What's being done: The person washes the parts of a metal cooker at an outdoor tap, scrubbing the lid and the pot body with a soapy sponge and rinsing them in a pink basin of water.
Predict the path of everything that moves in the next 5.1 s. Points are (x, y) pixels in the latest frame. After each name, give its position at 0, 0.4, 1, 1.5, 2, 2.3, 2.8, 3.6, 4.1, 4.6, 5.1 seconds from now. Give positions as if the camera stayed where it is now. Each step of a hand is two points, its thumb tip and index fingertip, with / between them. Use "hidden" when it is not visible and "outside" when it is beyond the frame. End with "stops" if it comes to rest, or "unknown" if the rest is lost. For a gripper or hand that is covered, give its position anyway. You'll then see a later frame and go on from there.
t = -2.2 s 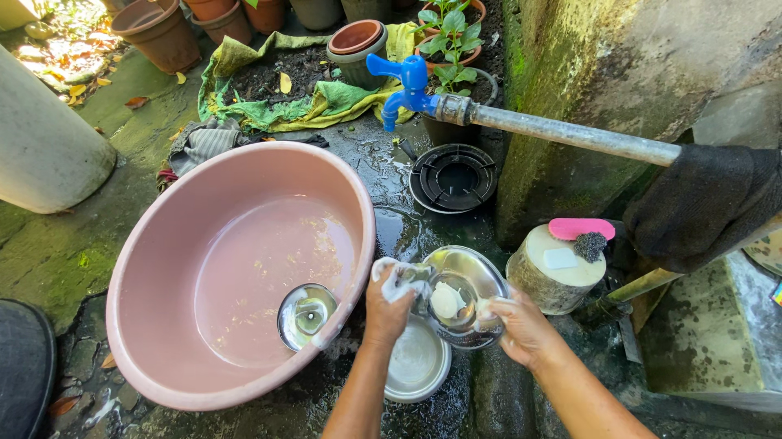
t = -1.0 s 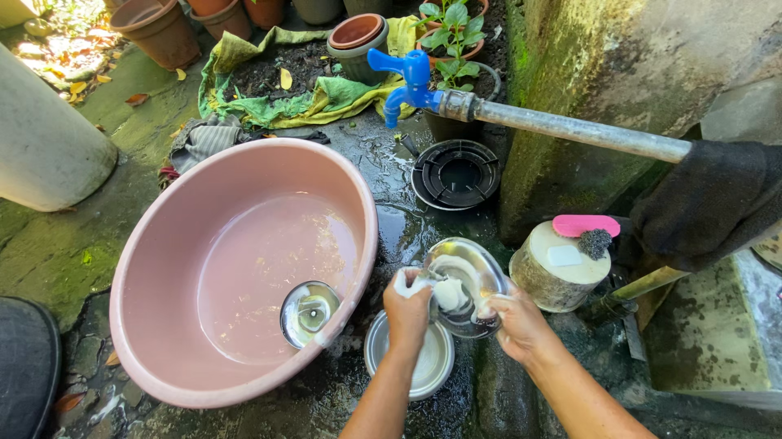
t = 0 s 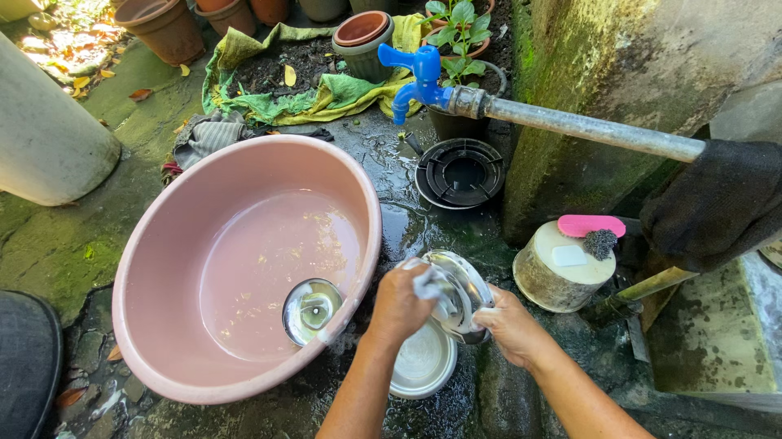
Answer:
steel lid with white knob: (457, 294) (460, 296) (451, 288) (453, 290) (451, 302) (453, 301) (450, 298) (461, 280) (445, 314) (454, 309) (451, 298)
soapy sponge: (428, 283) (432, 284) (411, 295) (404, 280) (430, 290) (427, 285) (421, 289) (412, 287) (409, 276) (431, 282) (406, 268)
left hand: (440, 290)/(435, 278) (446, 290)/(439, 280) (420, 287)/(421, 289) (412, 286)/(409, 273) (444, 303)/(436, 285) (437, 293)/(430, 282) (425, 291)/(420, 289) (420, 291)/(416, 280) (423, 289)/(417, 269) (446, 289)/(435, 263) (415, 274)/(405, 259)
right hand: (473, 322)/(455, 291) (475, 322)/(459, 289) (469, 322)/(461, 287) (483, 302)/(474, 277) (463, 327)/(449, 297) (467, 327)/(454, 295) (465, 327)/(453, 297) (483, 293)/(476, 282) (454, 325)/(445, 298) (461, 333)/(448, 303) (480, 308)/(468, 271)

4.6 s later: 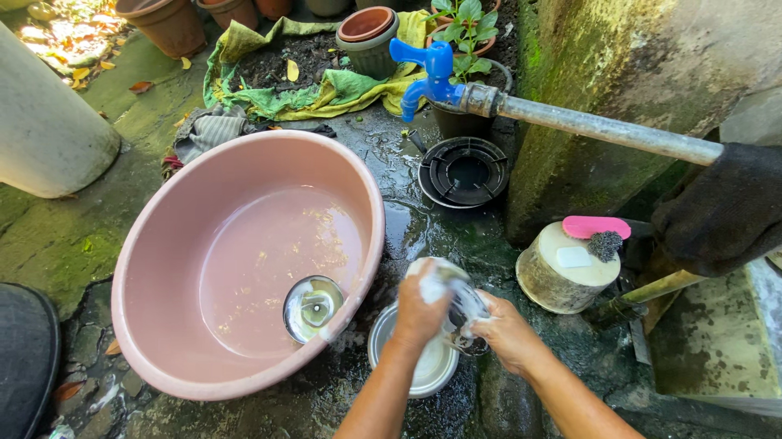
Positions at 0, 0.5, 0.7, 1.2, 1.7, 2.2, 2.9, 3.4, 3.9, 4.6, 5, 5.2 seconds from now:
steel lid with white knob: (458, 307) (456, 296) (469, 284) (475, 281) (481, 277) (487, 276) (489, 278) (477, 281) (471, 286) (456, 296) (449, 299) (450, 310)
soapy sponge: (435, 280) (410, 266) (423, 277) (425, 277) (430, 281) (472, 308) (457, 301) (433, 287) (426, 286) (421, 278) (406, 278) (420, 283)
left hand: (450, 288)/(439, 261) (420, 272)/(410, 257) (434, 287)/(424, 268) (437, 288)/(429, 269) (444, 287)/(424, 268) (478, 311)/(471, 292) (466, 312)/(459, 287) (446, 295)/(435, 281) (440, 295)/(429, 282) (431, 287)/(415, 276) (420, 289)/(412, 275) (436, 299)/(422, 280)
right hand: (465, 331)/(452, 301) (484, 307)/(472, 270) (499, 295)/(485, 266) (495, 283)/(483, 272) (509, 270)/(487, 263) (507, 270)/(489, 262) (518, 272)/(496, 266) (506, 274)/(486, 272) (494, 281)/(478, 276) (467, 319)/(462, 285) (473, 305)/(463, 283) (467, 321)/(456, 297)

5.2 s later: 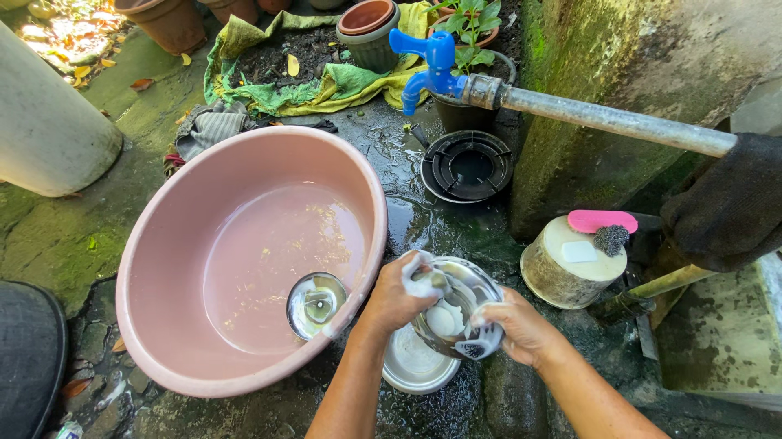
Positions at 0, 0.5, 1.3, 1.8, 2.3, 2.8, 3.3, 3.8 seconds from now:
soapy sponge: (426, 279) (435, 277) (422, 274) (410, 275) (412, 262) (438, 278) stops
left hand: (443, 295)/(429, 277) (452, 288)/(435, 274) (434, 283)/(414, 265) (422, 285)/(416, 274) (418, 273)/(415, 257) (451, 284)/(439, 271) (441, 287)/(434, 272) (441, 287)/(434, 274)

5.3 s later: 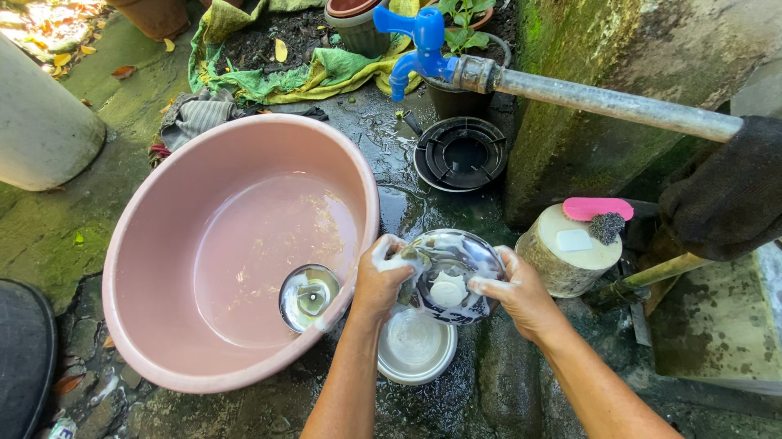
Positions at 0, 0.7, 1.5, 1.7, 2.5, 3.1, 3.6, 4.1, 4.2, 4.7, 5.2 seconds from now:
steel lid with white knob: (453, 276) (462, 290) (458, 289) (458, 290) (459, 281) (473, 289) (478, 290) (471, 283) (472, 284) (465, 289) (464, 289)
soapy sponge: (402, 259) (438, 268) (429, 267) (424, 265) (413, 258) (455, 273) (454, 278) (430, 265) (429, 266) (433, 267) (438, 271)
left hand: (411, 271)/(409, 254) (450, 280)/(438, 265) (442, 280)/(415, 248) (438, 277)/(412, 244) (427, 267)/(420, 257) (466, 296)/(464, 275) (469, 295)/(464, 273) (443, 271)/(429, 260) (441, 271)/(426, 259) (448, 283)/(433, 250) (447, 280)/(439, 268)
right hand: (471, 282)/(474, 258) (473, 302)/(463, 277) (467, 307)/(460, 284) (468, 310)/(459, 284) (488, 295)/(473, 268) (479, 267)/(467, 264) (485, 269)/(470, 264) (491, 265)/(477, 255) (493, 261)/(477, 255) (475, 294)/(466, 277) (471, 299)/(461, 279)

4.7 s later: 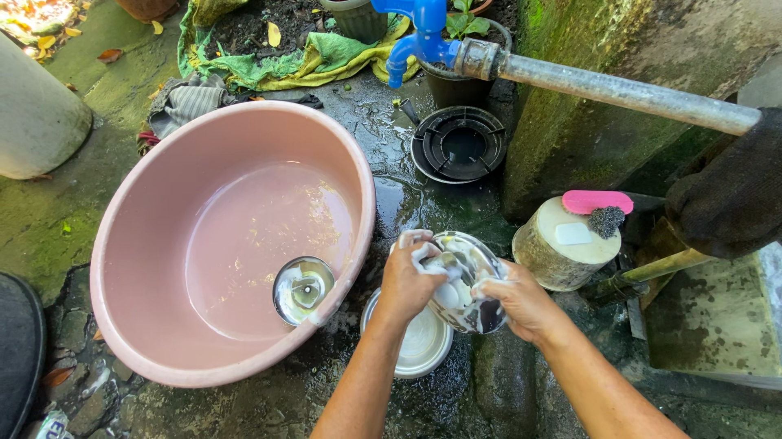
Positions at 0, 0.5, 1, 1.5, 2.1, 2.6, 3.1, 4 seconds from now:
soapy sponge: (434, 260) (439, 264) (440, 263) (440, 263) (420, 257) (422, 255) (439, 259) (408, 254)
left hand: (449, 276)/(434, 243) (449, 273)/(440, 261) (451, 280)/(441, 264) (449, 275)/(439, 257) (433, 261)/(421, 249) (434, 264)/(433, 249) (455, 266)/(443, 256) (417, 260)/(416, 253)

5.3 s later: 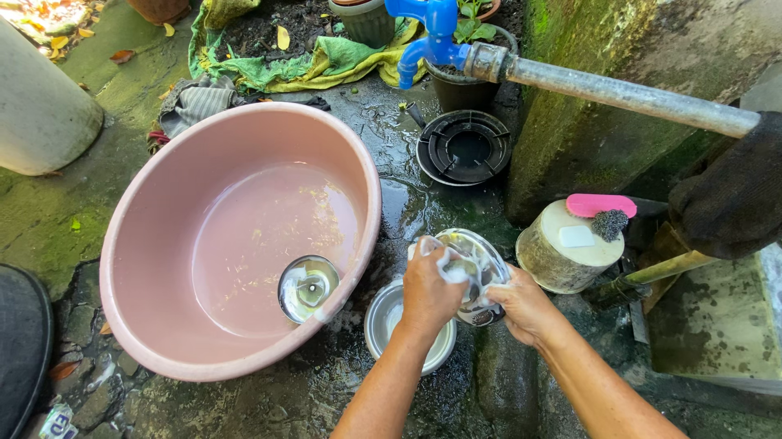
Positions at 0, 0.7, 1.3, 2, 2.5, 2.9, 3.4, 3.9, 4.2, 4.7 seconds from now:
steel lid with white knob: (472, 277) (470, 277) (472, 262) (478, 249) (463, 276) (466, 274) (467, 276) (465, 281) (465, 283) (465, 275)
soapy sponge: (451, 267) (449, 264) (418, 259) (426, 278) (409, 255) (428, 250) (439, 256) (432, 259) (438, 263) (419, 260)
left hand: (465, 276)/(457, 263) (462, 273)/(451, 261) (432, 261)/(421, 255) (427, 265)/(430, 258) (415, 261)/(415, 251) (435, 266)/(431, 247) (457, 268)/(444, 255) (445, 271)/(442, 258) (451, 279)/(447, 262) (429, 260)/(429, 255)
right hand: (484, 297)/(475, 274) (482, 299)/(474, 277) (494, 286)/(487, 250) (498, 279)/(492, 244) (486, 282)/(478, 262) (479, 288)/(474, 264) (474, 300)/(465, 270) (473, 308)/(465, 282) (473, 307)/(465, 283) (489, 296)/(481, 266)

